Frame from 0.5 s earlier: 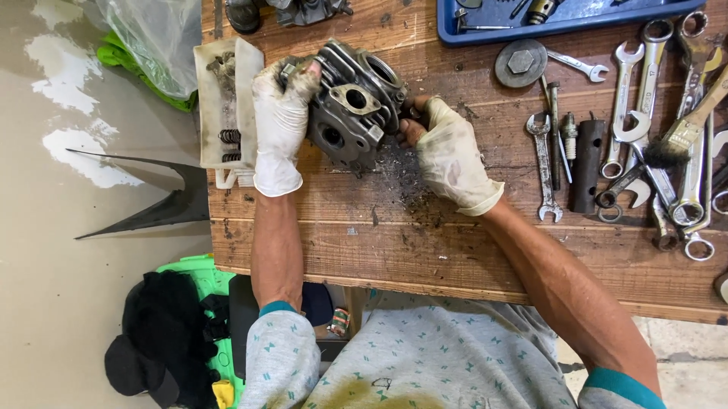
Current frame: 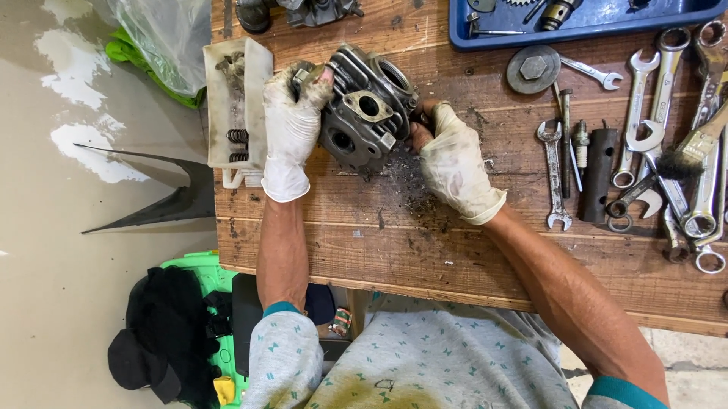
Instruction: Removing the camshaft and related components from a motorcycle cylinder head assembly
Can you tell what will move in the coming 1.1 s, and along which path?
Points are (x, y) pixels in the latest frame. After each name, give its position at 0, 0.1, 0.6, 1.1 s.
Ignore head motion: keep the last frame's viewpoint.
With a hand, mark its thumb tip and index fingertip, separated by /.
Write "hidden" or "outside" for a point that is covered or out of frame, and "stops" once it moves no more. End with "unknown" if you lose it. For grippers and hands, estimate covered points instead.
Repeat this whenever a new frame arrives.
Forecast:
grey finned cylinder head: (366, 108) (366, 107) (354, 101) (364, 123)
left hand: (330, 69)/(325, 81) (330, 69)/(324, 83) (311, 58)/(308, 83) (346, 121)/(325, 114)

